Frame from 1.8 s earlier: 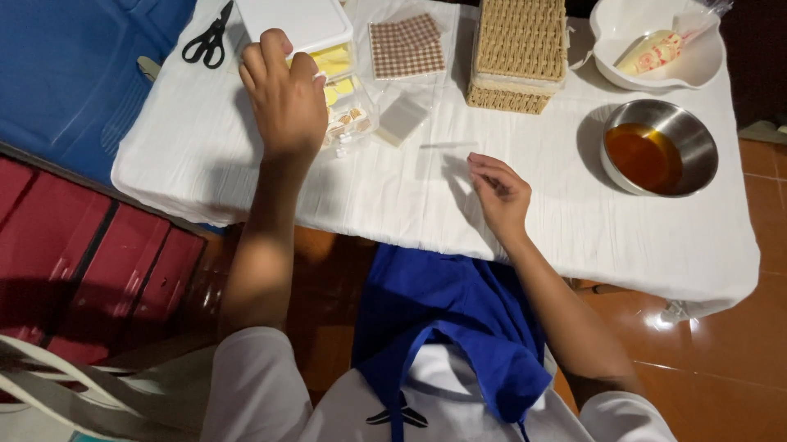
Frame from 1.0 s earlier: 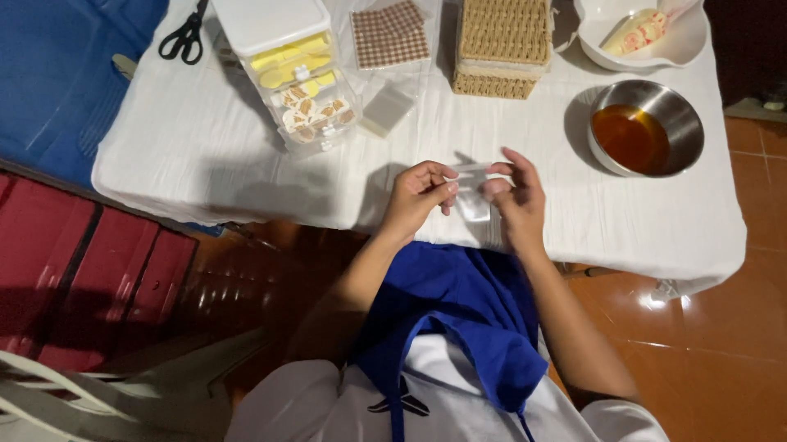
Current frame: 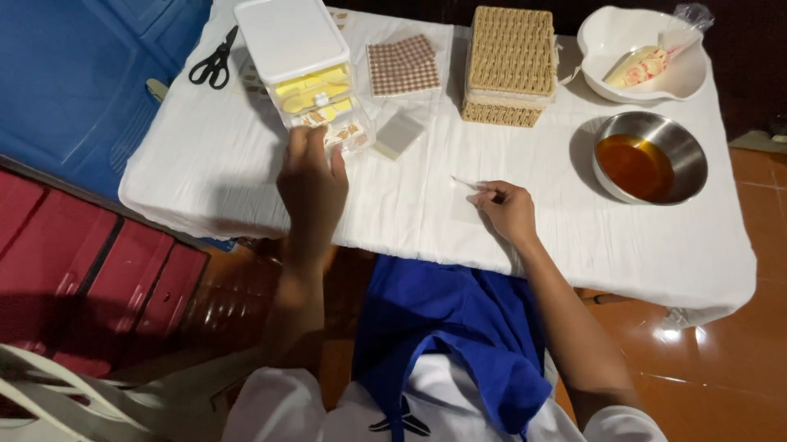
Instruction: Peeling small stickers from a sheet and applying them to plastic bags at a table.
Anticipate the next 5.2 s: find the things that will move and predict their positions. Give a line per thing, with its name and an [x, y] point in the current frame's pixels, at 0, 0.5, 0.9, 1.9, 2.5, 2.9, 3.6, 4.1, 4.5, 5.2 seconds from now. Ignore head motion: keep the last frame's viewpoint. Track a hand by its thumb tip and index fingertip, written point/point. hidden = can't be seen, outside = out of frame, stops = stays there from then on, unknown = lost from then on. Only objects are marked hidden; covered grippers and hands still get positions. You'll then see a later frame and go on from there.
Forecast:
round white and brown sticker: hidden hidden hidden hidden hidden [344, 114] [402, 146] [439, 170] [455, 195] [472, 214]
left hand: [334, 150]/[326, 132] [346, 130]/[354, 123] [345, 122]/[358, 124] [360, 139]/[358, 134] [354, 143]/[356, 132] [354, 128]/[348, 131] [399, 145]/[410, 132] [345, 120]/[349, 112] [385, 150]/[386, 158] [466, 212]/[477, 218]
right hand: [475, 199]/[477, 188] [472, 203]/[476, 191] [468, 200]/[479, 187] [468, 201]/[476, 186] [469, 200]/[475, 192] [472, 196]/[473, 190] [445, 171]/[454, 159] [442, 166]/[451, 154] [459, 193]/[468, 185] [473, 217]/[479, 219]

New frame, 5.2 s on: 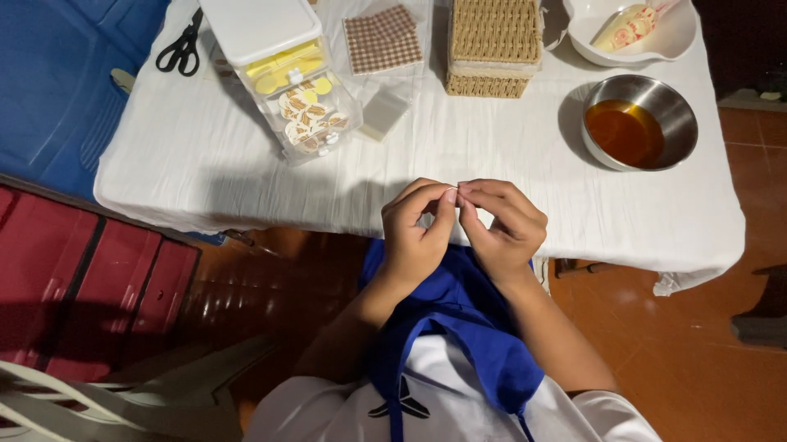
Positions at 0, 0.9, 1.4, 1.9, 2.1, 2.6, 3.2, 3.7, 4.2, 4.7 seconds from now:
round white and brown sticker: [456, 190] [461, 212] [460, 222] [459, 223] [460, 224] [459, 224] [465, 191] [467, 192] [457, 188] [474, 175]
left hand: [450, 189]/[461, 195] [467, 210]/[474, 196] [467, 215]/[478, 202] [465, 217]/[474, 204] [465, 219]/[475, 205] [465, 217]/[474, 203] [462, 192]/[465, 189] [462, 196]/[465, 192] [447, 184]/[450, 194] [464, 198]/[463, 180]
right hand: [458, 194]/[463, 195] [478, 208]/[476, 208] [476, 225]/[475, 223] [472, 229]/[473, 226] [471, 229]/[472, 228] [471, 228]/[472, 228] [468, 198]/[463, 197] [470, 198]/[466, 199] [483, 178]/[476, 182] [473, 185]/[472, 169]

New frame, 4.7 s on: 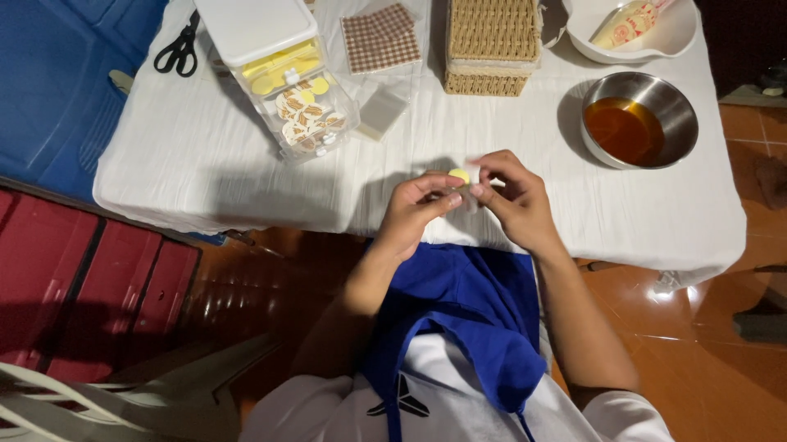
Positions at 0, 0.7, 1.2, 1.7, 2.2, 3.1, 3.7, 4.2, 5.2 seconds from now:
small clear plastic bag: [456, 174] [456, 174] [456, 174] [456, 174] [456, 174] [456, 174] [456, 174] [444, 176] [434, 197]
round white and brown sticker: [473, 174] [471, 178] [464, 172] [460, 179] [458, 178] [458, 182] [461, 181] [462, 185] [446, 199]
round yellow sticker backing: [459, 177] [410, 183] [408, 175] stops
left hand: [463, 198]/[462, 180] [405, 190]/[413, 178] [478, 234]/[455, 195] [480, 233]/[457, 195] [485, 229]/[458, 195] [478, 231]/[459, 198] [478, 225]/[459, 195] [457, 199]/[459, 205] [440, 213]/[446, 221]
right hand: [473, 185]/[472, 169] [477, 181]/[480, 160] [471, 176]/[470, 169] [466, 180]/[469, 153] [463, 180]/[466, 154] [471, 205]/[456, 184] [469, 182]/[474, 174] [463, 186]/[467, 186] [449, 184]/[455, 175]

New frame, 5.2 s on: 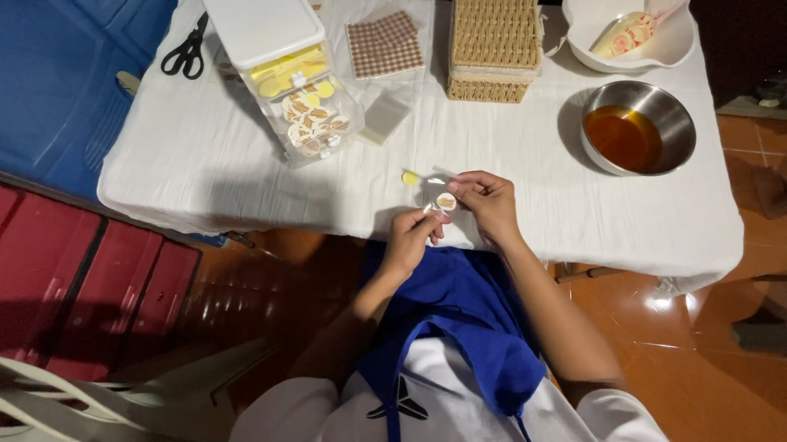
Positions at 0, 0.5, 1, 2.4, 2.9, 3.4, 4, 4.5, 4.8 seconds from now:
small clear plastic bag: [437, 195] [338, 170] [311, 144] hidden hidden hidden hidden hidden hidden
round white and brown sticker: [446, 201] [345, 168] hidden hidden hidden hidden hidden hidden hidden
small clear plastic bag: hidden hidden hidden [377, 120] [380, 119] [382, 122] [406, 178] [442, 201] [444, 197]
left hand: [440, 215]/[447, 222] [346, 181]/[358, 184] [315, 154]/[332, 156] [250, 77]/[259, 86] [256, 104]/[253, 86] [389, 201]/[394, 198] [380, 175]/[386, 164] [437, 201]/[438, 193] [421, 194]/[416, 177]
right hand: [450, 186]/[456, 178] [449, 192]/[446, 178] [419, 181]/[401, 170] [388, 147]/[384, 134] [379, 147]/[377, 134] [400, 134]/[393, 131] [425, 182]/[418, 174] [451, 209]/[451, 181] [459, 187]/[462, 177]

